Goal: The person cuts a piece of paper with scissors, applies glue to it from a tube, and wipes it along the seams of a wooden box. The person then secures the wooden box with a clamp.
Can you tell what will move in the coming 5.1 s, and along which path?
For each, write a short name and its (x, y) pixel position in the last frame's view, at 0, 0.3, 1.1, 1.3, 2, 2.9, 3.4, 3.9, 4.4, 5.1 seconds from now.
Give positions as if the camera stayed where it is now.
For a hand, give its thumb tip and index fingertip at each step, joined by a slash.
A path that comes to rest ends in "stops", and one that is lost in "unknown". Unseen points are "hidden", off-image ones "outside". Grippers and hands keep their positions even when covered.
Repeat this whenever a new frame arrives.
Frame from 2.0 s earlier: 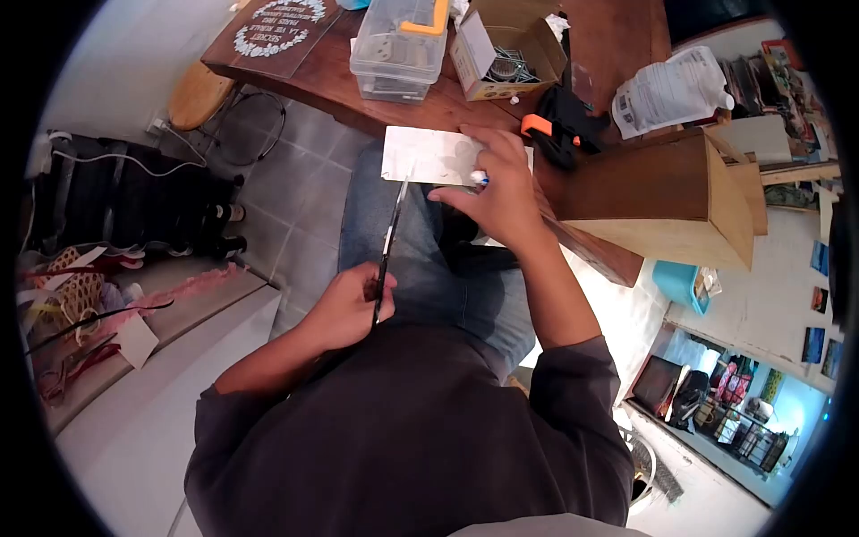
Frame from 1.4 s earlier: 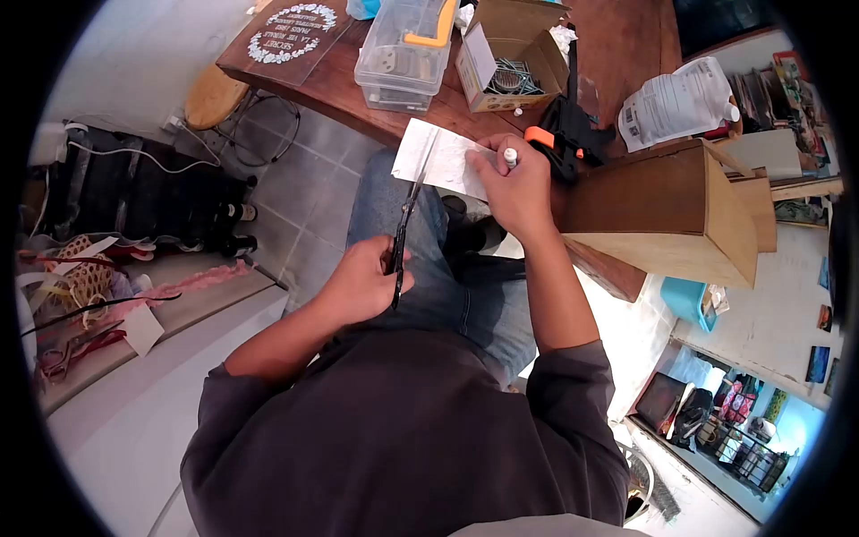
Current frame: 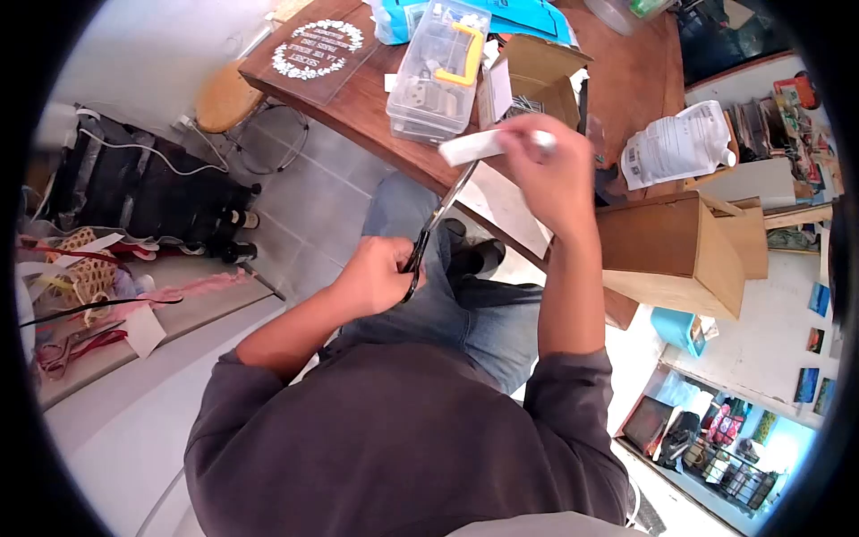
black-handled scissors: (432, 223) (322, 93) outside hidden hidden hidden hidden hidden hidden hidden
small white paper strip: (472, 146) (518, 187) (529, 241) (543, 255) (546, 280) (597, 320) (615, 314) (631, 304) (646, 304) (662, 330)
small glue tube: (542, 141) (599, 231) (604, 280) (616, 288) (611, 323) (640, 360) (654, 356) (654, 346) (665, 341) (663, 350)
left hand: (413, 269)/(409, 274) (342, 115)/(313, 134) outside (416, 11)/(419, 6) (558, 288)/(554, 277) (596, 325)/(600, 321) (608, 322)/(607, 318) (630, 311)/(617, 314) (651, 311)/(650, 300) (668, 339)/(655, 337)
right hand: (505, 137)/(506, 131) (546, 191)/(572, 233) (564, 247)/(585, 284) (575, 263)/(595, 297) (571, 300)/(591, 329) (606, 329)/(627, 358) (632, 323)/(641, 352) (634, 313)/(643, 344) (658, 336)/(652, 338) (661, 355)/(658, 345)

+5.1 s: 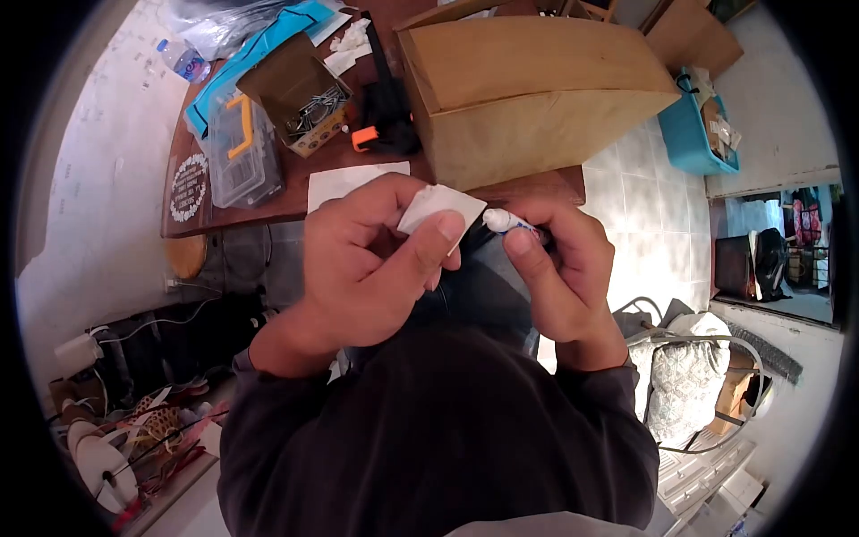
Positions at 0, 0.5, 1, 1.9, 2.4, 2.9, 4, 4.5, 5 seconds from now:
small white paper strip: (440, 212) (435, 210) (404, 81) (447, 105) (460, 122) (460, 102) (477, 90) (471, 93) (452, 99)
small glue tube: (513, 224) (509, 220) (673, 146) (697, 111) stops
left hand: (455, 216)/(450, 224) (452, 217)/(442, 227) (411, 83)/(408, 83) (424, 106)/(443, 92) (418, 121)/(455, 97) (438, 103)/(456, 89) (461, 86)/(468, 80) (452, 89)/(458, 85) (429, 102)/(442, 93)
right hand: (506, 234)/(504, 222) (499, 230)/(501, 219) (675, 153)/(652, 149) (661, 64)/(677, 105) (659, 65)/(673, 101) (656, 64)/(670, 100) stops

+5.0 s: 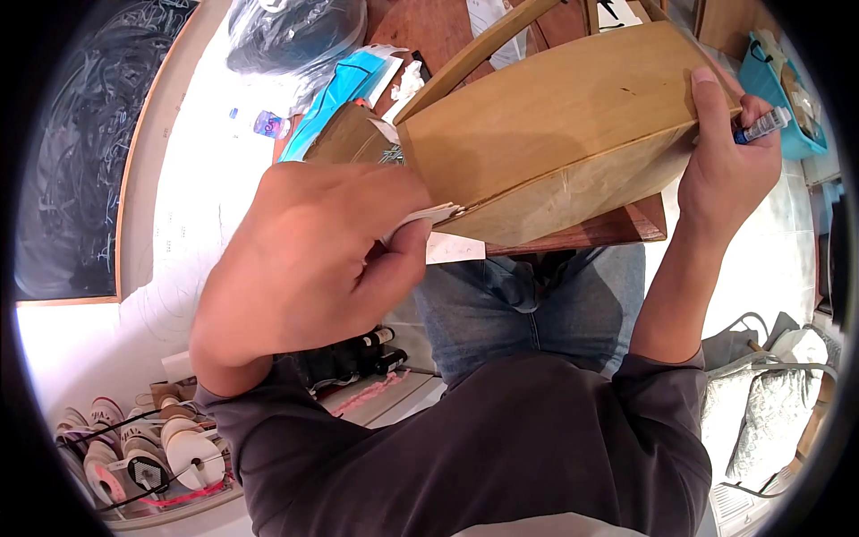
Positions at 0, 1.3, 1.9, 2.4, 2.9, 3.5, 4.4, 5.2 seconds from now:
small white paper strip: (429, 216) (423, 212) (434, 217) (461, 200) (367, 161) (448, 309) (447, 313) (453, 305)
small glue tube: (761, 126) (762, 125) (760, 124) (761, 125) (772, 145) (537, 318) (516, 316) (512, 314)
wooden box with handle: (558, 129) (556, 131) (556, 131) (558, 132) (568, 132) (547, 154) stops
left hand: (406, 226)/(416, 215) (408, 218)/(417, 206) (411, 225)/(414, 215) (440, 206)/(448, 197) (386, 184)/(368, 172) (444, 325)/(452, 316) (449, 326)/(454, 305) (452, 324)/(462, 300)
right hand: (700, 67)/(722, 111) (697, 65)/(724, 110) (696, 65)/(723, 106) (696, 65)/(727, 109) (718, 70)/(737, 100) (526, 329)/(524, 312) (512, 324)/(511, 316) (510, 323)/(512, 317)

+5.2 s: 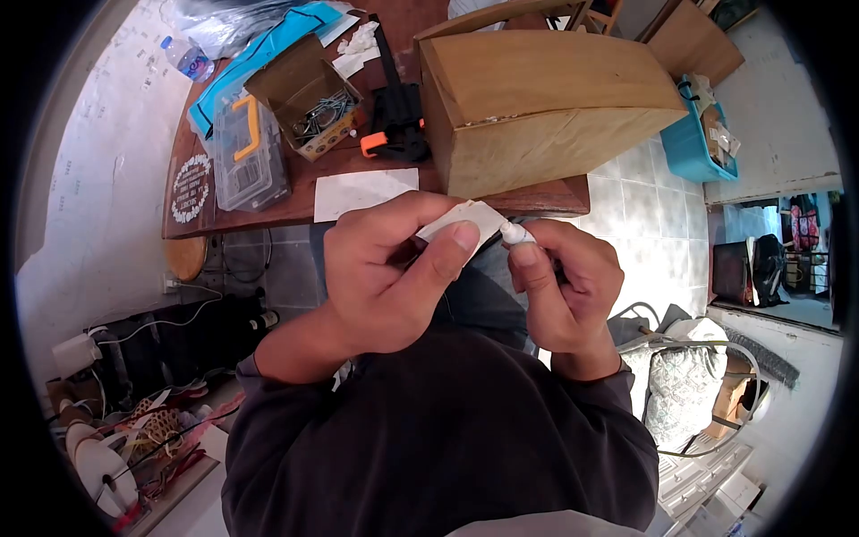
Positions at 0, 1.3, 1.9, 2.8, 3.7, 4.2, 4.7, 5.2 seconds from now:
small white paper strip: (464, 220) (519, 105) (524, 113) (528, 106) (517, 90) (512, 97) (517, 93) (495, 95)
small glue tube: (517, 235) (699, 136) stops
left hand: (466, 239)/(470, 217) (502, 106)/(512, 98) (496, 105)/(516, 94) (498, 101)/(525, 92) (516, 97)/(507, 90) (510, 102)/(509, 94) (511, 96)/(502, 86) (489, 99)/(489, 89)
right hand: (520, 241)/(511, 240) (671, 90)/(671, 123) (673, 91)/(677, 136) (673, 92)/(672, 130) (682, 94)/(683, 130) (681, 96)/(681, 128) (678, 96)/(679, 124) (678, 97)/(673, 129)

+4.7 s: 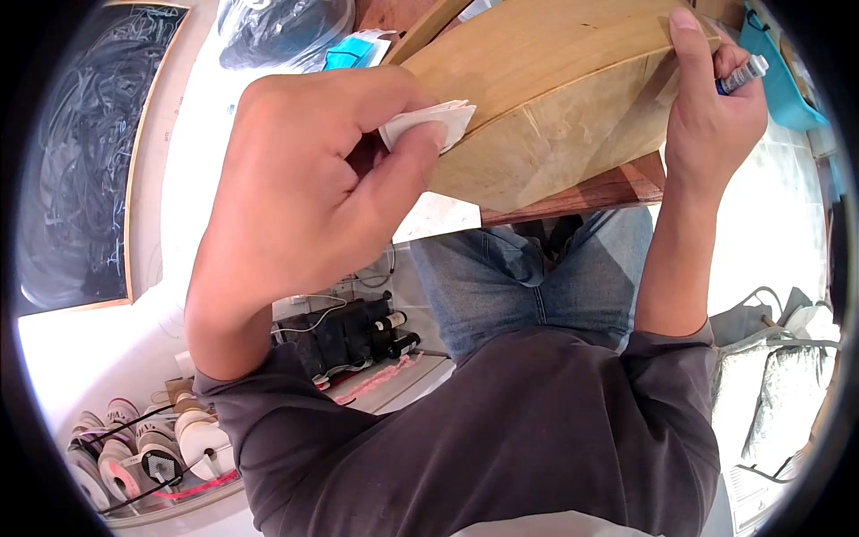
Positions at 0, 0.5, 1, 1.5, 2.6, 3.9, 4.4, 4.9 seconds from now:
small white paper strip: (428, 124) (407, 138) (372, 153) (417, 162) (423, 142) (406, 123) (405, 117) (413, 135)
left hand: (416, 134)/(411, 124) (399, 147)/(398, 135) (372, 165)/(374, 153) (389, 171)/(394, 150) (386, 158)/(396, 150) (394, 148)/(403, 130) (395, 141)/(387, 110) (399, 160)/(393, 139)
right hand: (686, 17)/(709, 60) (689, 19)/(707, 70) (683, 12)/(717, 91) (685, 19)/(709, 80) (687, 16)/(706, 79) (687, 16)/(717, 93) stops

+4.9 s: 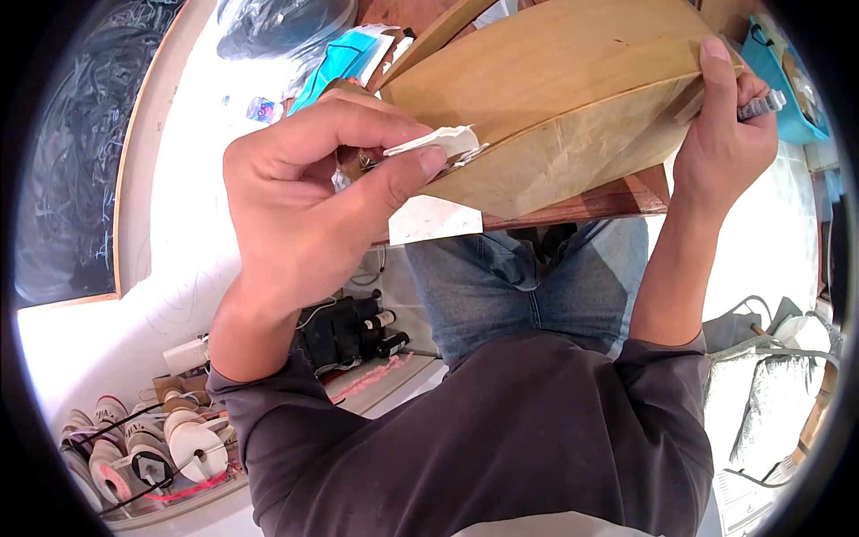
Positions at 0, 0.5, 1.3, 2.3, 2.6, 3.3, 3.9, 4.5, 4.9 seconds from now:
small white paper strip: (435, 141) (430, 165) (419, 160) (425, 173) (439, 164) (402, 187) (361, 195) (343, 187) (402, 258)
small glue tube: (760, 106) (759, 105) (759, 106) (759, 106) (760, 106) (760, 106) (761, 102) (811, 162) (527, 273)
wooden box with handle: (553, 102) (553, 101) (553, 101) (553, 102) (553, 102) (550, 101) (561, 103) (581, 117) (469, 107)
left hand: (418, 166)/(414, 143) (392, 179)/(402, 157) (396, 177)/(397, 157) (394, 178)/(401, 162) (398, 169)/(413, 151) (357, 202)/(379, 173) (332, 213)/(339, 187) (352, 194)/(330, 180) (407, 273)/(391, 249)

